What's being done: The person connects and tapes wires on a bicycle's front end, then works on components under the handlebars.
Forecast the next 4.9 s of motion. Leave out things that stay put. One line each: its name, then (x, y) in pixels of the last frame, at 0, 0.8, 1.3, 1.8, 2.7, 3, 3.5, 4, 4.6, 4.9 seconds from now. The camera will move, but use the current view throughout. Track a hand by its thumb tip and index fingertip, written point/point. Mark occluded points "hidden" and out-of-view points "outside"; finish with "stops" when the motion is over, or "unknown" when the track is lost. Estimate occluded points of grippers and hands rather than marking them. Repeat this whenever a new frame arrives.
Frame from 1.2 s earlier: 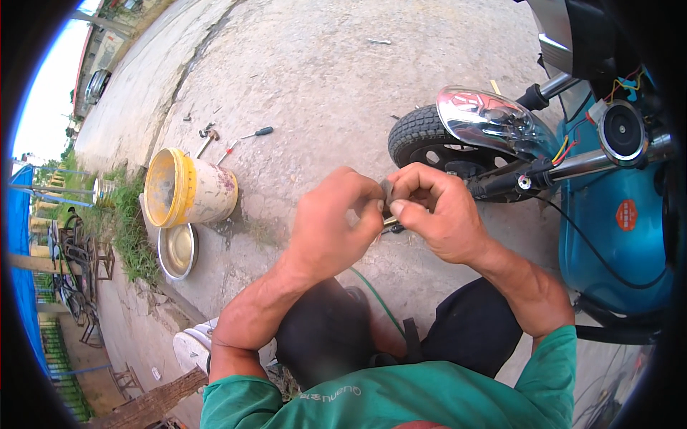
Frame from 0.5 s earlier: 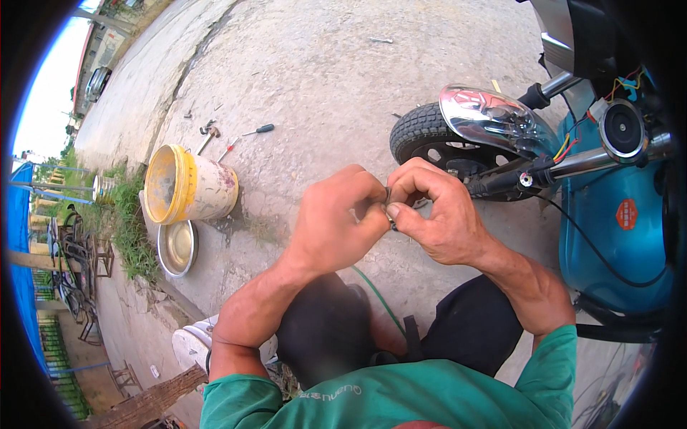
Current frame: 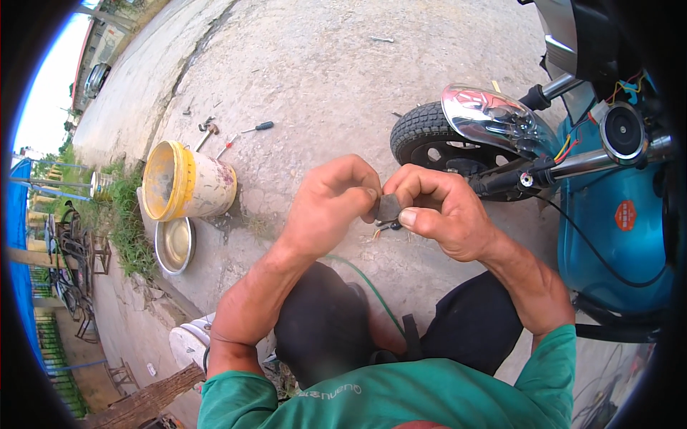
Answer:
black electrical tape roll: (389, 208) (416, 227) (398, 204) (398, 206) (413, 215) (417, 216) (429, 194) (430, 193) (437, 197) (435, 205)
left hand: (369, 199)/(376, 197) (396, 227)/(400, 214) (377, 187)/(378, 184) (358, 169)/(361, 174) (366, 172)/(370, 177) (364, 167)/(370, 162) (352, 165)/(366, 162) (336, 203)/(346, 196) (331, 187)/(329, 185) (331, 182)/(327, 183)
right hand: (408, 215)/(402, 211) (450, 149)/(429, 153) (404, 189)/(388, 176) (403, 216)/(382, 183) (406, 182)/(391, 194) (403, 187)/(393, 192) (402, 208)/(402, 186) (406, 201)/(411, 171) (414, 208)/(421, 179) (413, 212)/(411, 185)

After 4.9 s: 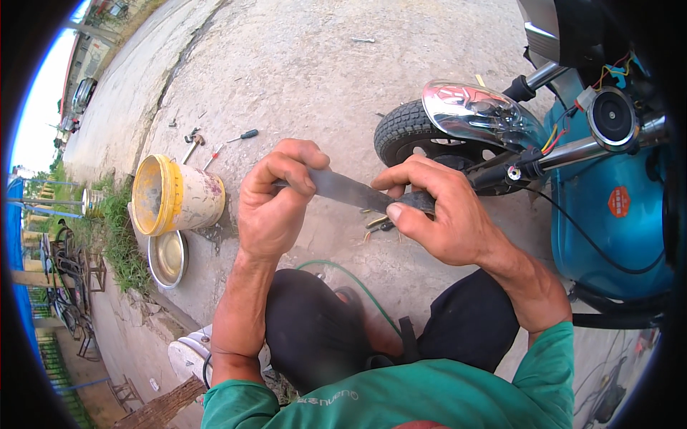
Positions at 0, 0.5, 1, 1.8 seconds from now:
black electrical tape roll: (416, 206) (406, 229) (392, 211) (395, 216)
left hand: (310, 190)/(304, 192) (311, 182)/(317, 178) (358, 210)/(371, 179) (336, 180)/(340, 173)
right hand: (395, 215)/(392, 187) (390, 211)/(386, 207) (381, 215)/(383, 205) (392, 202)/(393, 202)

